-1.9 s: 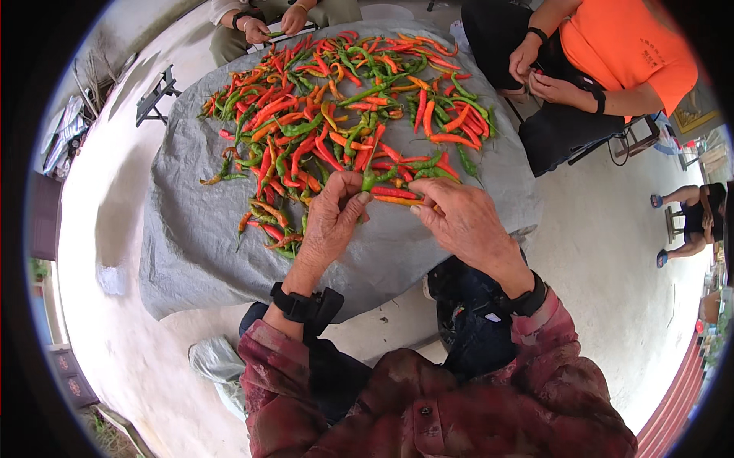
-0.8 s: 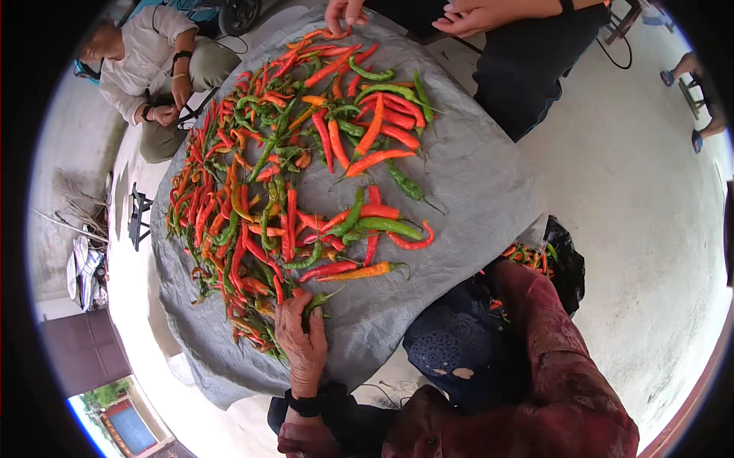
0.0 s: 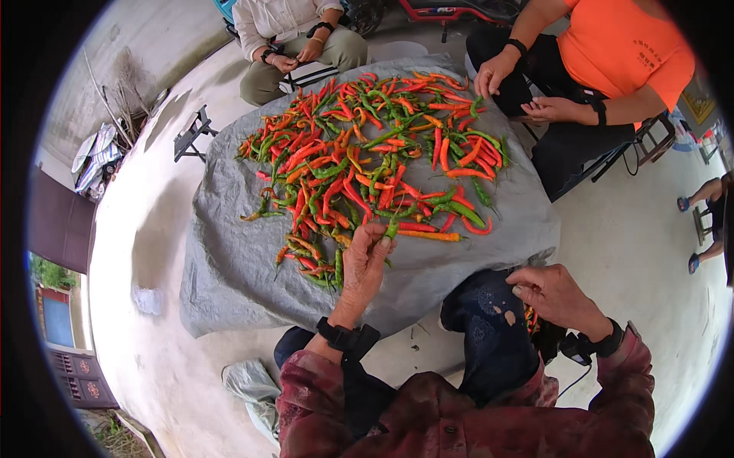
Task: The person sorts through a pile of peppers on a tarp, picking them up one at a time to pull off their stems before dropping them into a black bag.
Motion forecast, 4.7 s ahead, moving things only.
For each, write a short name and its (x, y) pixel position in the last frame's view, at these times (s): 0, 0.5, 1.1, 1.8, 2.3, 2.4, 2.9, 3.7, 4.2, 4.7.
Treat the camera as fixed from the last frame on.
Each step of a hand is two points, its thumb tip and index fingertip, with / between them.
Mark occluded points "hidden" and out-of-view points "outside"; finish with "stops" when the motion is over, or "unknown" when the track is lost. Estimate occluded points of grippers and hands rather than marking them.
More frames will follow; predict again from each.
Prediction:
small green pepper: (391, 230) (371, 239) (398, 239) (343, 247) (409, 212) (412, 214) (398, 208) (396, 220) (411, 210) (430, 201)
left hand: (385, 239)/(385, 231) (365, 248)/(366, 247) (389, 249)/(393, 244) (344, 258)/(340, 254) (336, 211)/(330, 204) (323, 202)/(314, 193) (371, 221)/(368, 214) (391, 227)/(393, 228) (315, 207)/(310, 204) (309, 223)/(302, 212)
right hand: (520, 291)/(515, 283) (400, 263)/(395, 249) unknown

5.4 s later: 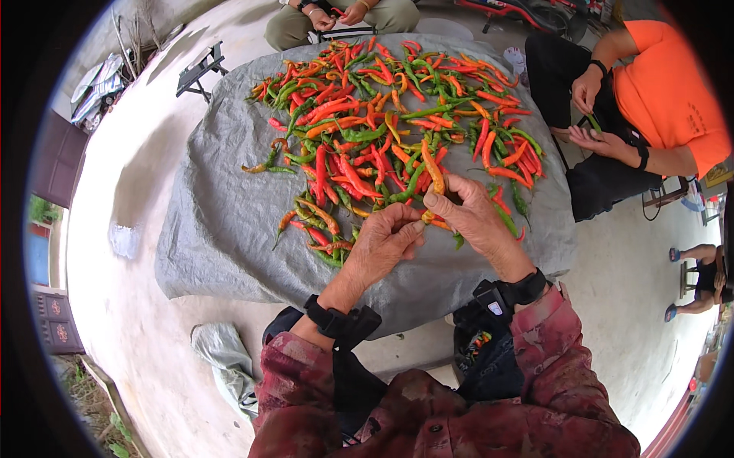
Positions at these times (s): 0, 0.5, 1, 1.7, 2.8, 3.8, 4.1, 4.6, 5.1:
small green pepper: (458, 237) (484, 205) (477, 219) (453, 243) (459, 234) (477, 214) (458, 230) (466, 222) (583, 319)
yellow-orange pepper: (434, 169) (486, 146) (479, 159) (433, 185) (458, 177) (495, 153) (467, 177) (477, 161) (603, 277)
orange-red pepper: hidden (365, 189) (372, 176) (366, 198) (446, 162) (480, 157) (457, 171) (480, 166) (596, 272)
long thin red pepper: hidden hidden hidden hidden hidden (400, 152) (432, 164) (426, 159) (436, 180)
left hand: (422, 222)/(422, 224) (359, 195)/(362, 181) (379, 185)/(376, 179) (330, 168)/(344, 164) (428, 214)/(424, 218) (393, 194)/(406, 209) (404, 207)/(416, 226) (384, 187)/(406, 214) (401, 198)/(411, 223)
right hand: (426, 194)/(424, 198) (485, 161)/(477, 165) (464, 172)/(457, 175) (422, 207)/(421, 199) (441, 181)/(435, 183) (477, 160)/(475, 163) (447, 173)/(440, 175) (464, 169)/(454, 172) (588, 283)/(591, 288)

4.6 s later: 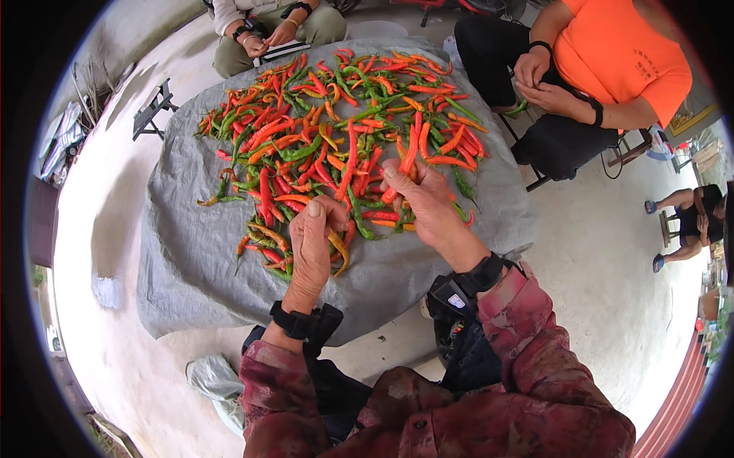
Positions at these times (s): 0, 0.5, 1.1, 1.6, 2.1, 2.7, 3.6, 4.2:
small green pepper: (403, 215) (555, 289) hidden hidden hidden hidden hidden hidden
yellow-orange pepper: (403, 153) (567, 243) hidden hidden hidden hidden hidden hidden
orange-red pepper: (407, 158) (559, 239) hidden hidden hidden hidden hidden hidden
long thin red pepper: (349, 163) (363, 180) (411, 211) (449, 184) (425, 181) (407, 189) hidden hidden
left hand: (311, 197)/(341, 219) (331, 204)/(349, 226) (392, 275)/(393, 264) (386, 268)/(385, 258) (373, 241)/(375, 230) (362, 216)/(369, 227) (267, 212)/(264, 204) (334, 261)/(333, 256)
right hand: (390, 164)/(384, 169) (552, 252)/(556, 256) (424, 234)/(422, 226) (453, 172)/(441, 189) (430, 183)/(414, 192) (395, 198)/(388, 213) (535, 309)/(540, 296) (352, 257)/(343, 227)

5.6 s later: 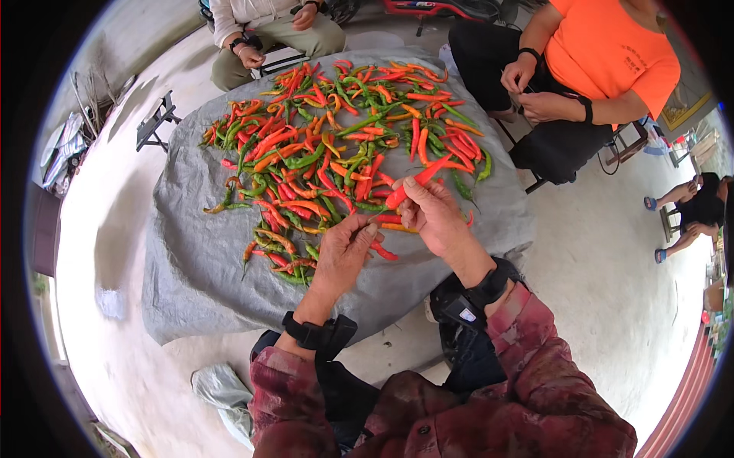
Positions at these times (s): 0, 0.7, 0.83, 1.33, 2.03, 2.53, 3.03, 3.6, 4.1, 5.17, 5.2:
thick red pepper: (415, 183) (431, 178) (424, 181) (405, 185) (426, 177) (428, 180) (424, 173) (400, 186) (381, 204) (417, 180) (417, 181)
wrinkled red pepper: (382, 250) (368, 207) (359, 198) (380, 213) (405, 200) (410, 191) (406, 190) (385, 195) (368, 209) (408, 172) (409, 173)
small red pepper: hidden hidden hidden hidden hidden hidden hidden (335, 229) (362, 211) (392, 210) (392, 210)
left hand: (377, 232)/(377, 232) (338, 213)/(345, 199) (341, 213)/(344, 198) (365, 225)/(363, 214) (303, 207)/(304, 202) (349, 207)/(345, 195) (357, 213)/(346, 202) (343, 216)/(341, 211) (374, 237)/(368, 230) (387, 230)/(379, 232) (388, 230)/(379, 233)
right hand: (411, 178)/(398, 186) (418, 181)/(412, 179) (405, 190)/(397, 184) (382, 204)/(371, 209) (408, 183)/(390, 187) (408, 186)/(396, 187) (398, 191)/(391, 196) (376, 214)/(369, 195) (360, 227)/(359, 204) (394, 185)/(385, 200) (395, 183)/(384, 199)

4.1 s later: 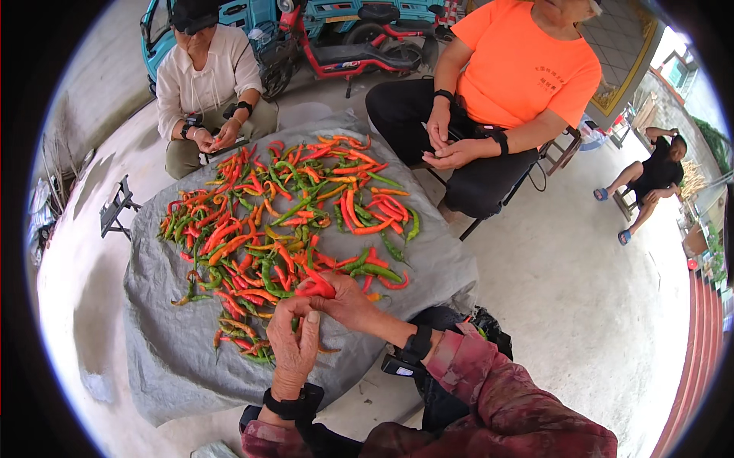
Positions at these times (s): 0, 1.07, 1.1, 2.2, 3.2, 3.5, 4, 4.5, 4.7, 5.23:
thick red pepper: (320, 283) (345, 257) (346, 258) (501, 309) hidden hidden hidden hidden hidden hidden
wrinkled red pepper: (310, 290) (337, 252) (338, 253) (495, 310) hidden hidden hidden hidden hidden hidden
small red pepper: (304, 293) (329, 287) (330, 287) (485, 316) hidden hidden hidden hidden hidden hidden
straight orange-red pepper: hidden hidden hidden hidden hidden (255, 303) (258, 309) (179, 301) (187, 316) (193, 330)
left hand: (316, 315)/(310, 309) (330, 305)/(324, 307) (330, 305)/(324, 308) (463, 323)/(464, 282) (288, 308)/(284, 300) (237, 295)/(239, 287) (241, 296)/(242, 287) (196, 311)/(205, 308) (191, 332)/(186, 327) (224, 339)/(218, 337)
right hand: (305, 306)/(301, 286) (326, 266)/(322, 279) (327, 264)/(321, 279) (326, 246)/(298, 260) (322, 254)/(316, 265) (300, 291)/(299, 298) (292, 321)/(300, 330) (293, 316)/(306, 327) (297, 308)/(307, 322) (301, 312)/(306, 321)

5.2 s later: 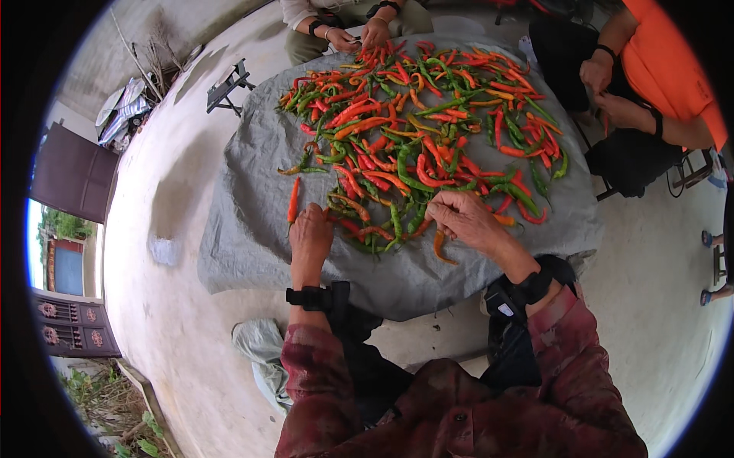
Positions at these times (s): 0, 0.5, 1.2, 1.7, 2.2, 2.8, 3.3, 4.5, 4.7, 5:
hooked orange pepper: hidden (378, 190) (409, 194) (312, 191) stops
long yellowish pepper: hidden hidden hidden hidden (378, 200) (422, 162) (382, 165) (279, 210) stops
left hand: (326, 219)/(320, 217) (370, 201)/(369, 189) (402, 196)/(406, 207) (299, 202)/(293, 196) (367, 201)/(375, 189) (408, 196)/(406, 181) (402, 192)/(407, 196) (360, 182)/(326, 144) (360, 180)/(326, 143) (422, 209)/(408, 184)
right hand: (430, 210)/(431, 222) (420, 218)/(423, 228) (413, 224)/(424, 240) (424, 214)/(428, 231) (423, 214)/(425, 225) (424, 209)/(427, 207) (428, 207)/(432, 204) (501, 165)/(533, 123) (509, 162)/(540, 124) (484, 169)/(486, 146)

